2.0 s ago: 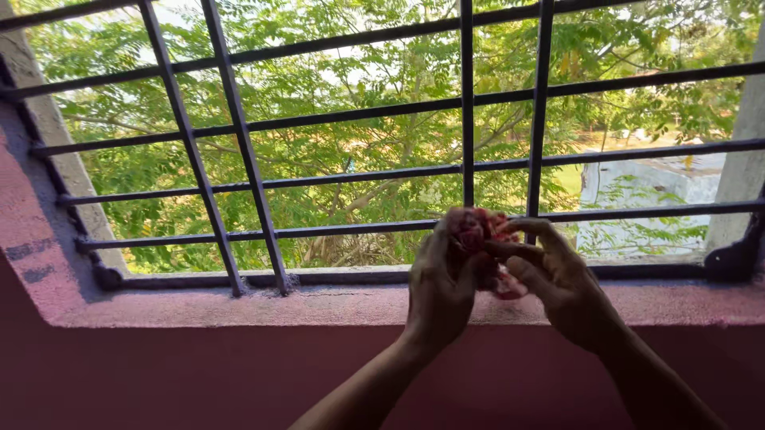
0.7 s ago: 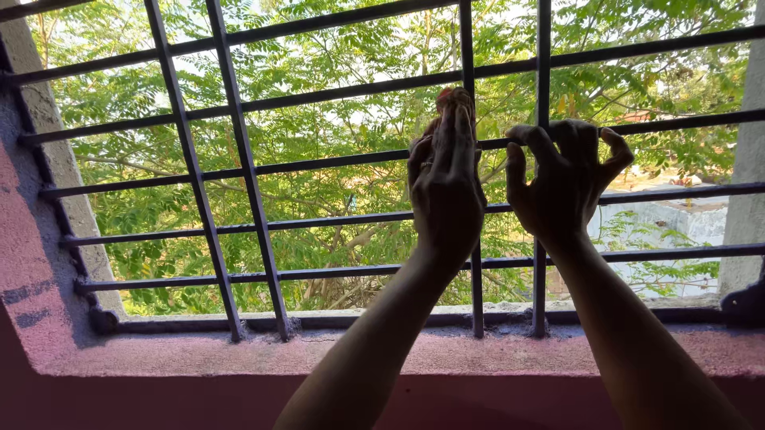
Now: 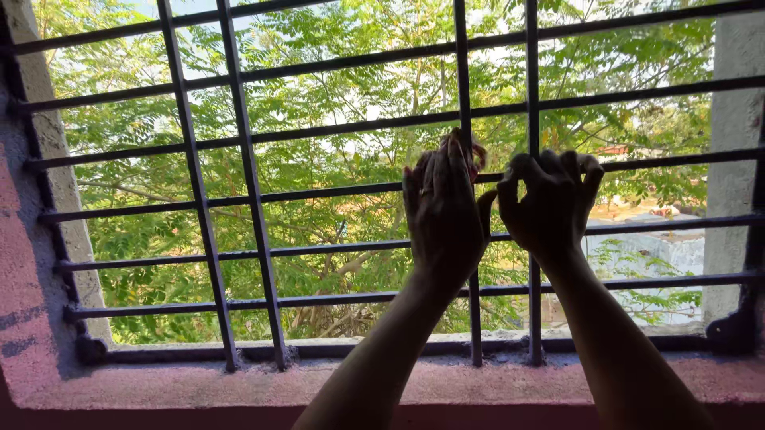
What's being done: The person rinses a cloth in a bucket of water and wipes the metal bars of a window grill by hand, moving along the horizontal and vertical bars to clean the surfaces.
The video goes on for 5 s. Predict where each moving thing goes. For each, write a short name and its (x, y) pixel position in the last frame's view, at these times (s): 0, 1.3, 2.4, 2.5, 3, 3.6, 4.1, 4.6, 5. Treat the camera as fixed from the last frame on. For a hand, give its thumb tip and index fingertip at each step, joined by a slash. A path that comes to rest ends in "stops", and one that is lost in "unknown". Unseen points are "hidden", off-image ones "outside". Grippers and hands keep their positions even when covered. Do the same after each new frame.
red cloth: (460, 155) (468, 88) (480, 155) (477, 130) (472, 231) (474, 233) (463, 241) (494, 264) (490, 270)
left hand: (498, 180)/(450, 143) (476, 93)/(452, 75) (480, 172)/(453, 129) (481, 119)/(436, 85) (475, 237)/(474, 202) (492, 236)/(489, 220) (507, 275)/(497, 265) (493, 246)/(476, 240) (502, 274)/(474, 252)
right hand: (508, 174)/(515, 177) (513, 175)/(518, 136) (515, 165)/(519, 168) (515, 167)/(516, 169) (518, 161)/(517, 161) (522, 161)/(521, 161) (523, 159)/(525, 163) (527, 160)/(526, 165) (529, 163)/(527, 165)

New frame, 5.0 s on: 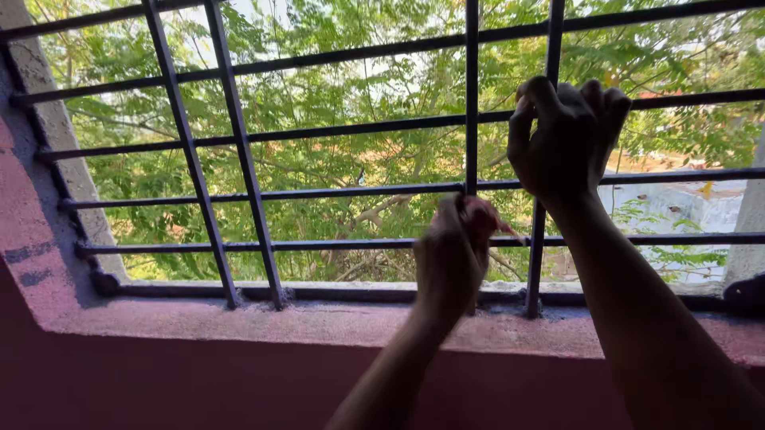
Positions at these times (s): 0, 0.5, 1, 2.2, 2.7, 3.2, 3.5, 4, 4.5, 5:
red cloth: (480, 221) (459, 239) (460, 251) (439, 232) (516, 11) (502, 35) (471, 85) (482, 112) (471, 157) (465, 188)
left hand: (492, 225)/(466, 202) (472, 256)/(464, 222) (476, 270)/(462, 233) (456, 229)/(438, 219) (464, 119)/(459, 121) (465, 126)/(460, 132) (463, 138)/(462, 135) (466, 141)/(463, 138) (462, 138)/(464, 136) (461, 135)/(463, 129)
right hand: (530, 107)/(527, 109) (527, 118)/(528, 116) (526, 132)/(532, 113) (438, 298)/(434, 250) outside outside (476, 108)/(459, 71) (476, 121)/(482, 106) (465, 173)/(471, 155) (465, 201)/(464, 190)

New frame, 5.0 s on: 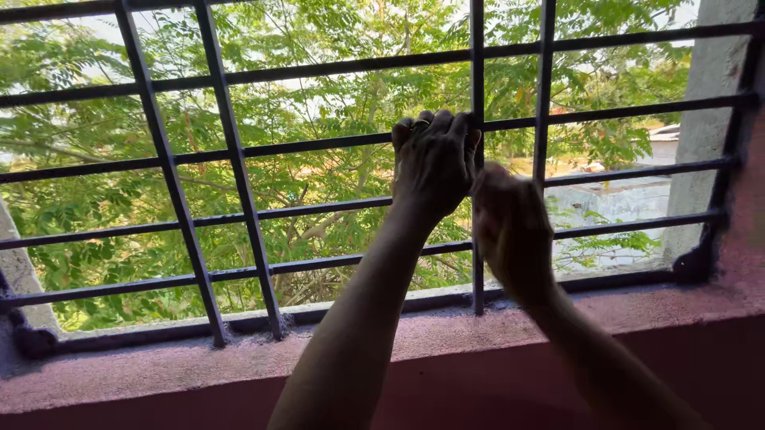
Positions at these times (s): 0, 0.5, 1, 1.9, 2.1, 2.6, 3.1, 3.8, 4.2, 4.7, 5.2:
red cloth: (488, 185) (488, 254) (495, 265) (505, 307) (551, 190) (531, 84) (534, 57) (525, 77) outside (537, 85) (541, 85)
left hand: (476, 131)/(474, 125) (499, 177)/(464, 113) (488, 196)/(469, 190) (492, 202)/(467, 183) (493, 203)/(468, 162) (490, 169)/(485, 133) (482, 92)/(495, 52) (486, 89)/(497, 71) (490, 88)/(506, 81) (519, 107)/(518, 115) (503, 106)/(507, 100)
right hand: (487, 199)/(489, 187) (490, 258)/(489, 248) (493, 283)/(493, 268) (489, 294)/(502, 297) (556, 175)/(562, 184) (516, 105)/(509, 84) (517, 76)/(520, 74) (522, 92)/(533, 87) outside/(541, 10) (537, 75)/(539, 89) (532, 81)/(535, 96)

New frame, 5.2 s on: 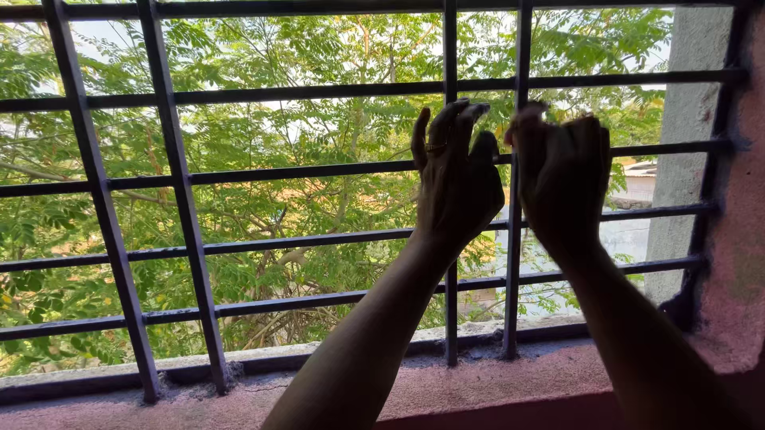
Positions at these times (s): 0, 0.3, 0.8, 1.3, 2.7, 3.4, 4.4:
red cloth: (527, 125) (521, 126) (534, 221) (515, 202) (527, 275) (535, 279) (511, 333)
left hand: (488, 146)/(492, 140) (485, 145)/(487, 130) (484, 154)/(492, 141) (479, 160)/(489, 146) (493, 202)/(494, 189) (512, 238)/(501, 218) (525, 249)/(495, 212)
right hand: (519, 122)/(521, 137) (506, 121)/(527, 122) (505, 238)/(511, 218) (500, 220)/(505, 219) (515, 289)/(518, 267) (512, 288)/(552, 256) (508, 342)/(518, 331)

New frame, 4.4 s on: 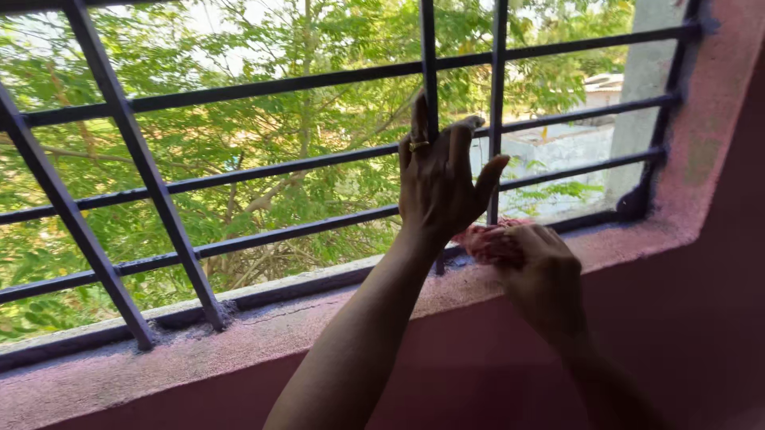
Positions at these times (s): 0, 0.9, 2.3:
red cloth: (493, 242) (499, 223) (497, 235)
left hand: (506, 158)/(474, 124) (507, 153)/(478, 126) (508, 159)/(484, 137)
right hand: (490, 251)/(499, 240) (475, 234)/(512, 220) (515, 236)/(520, 239)

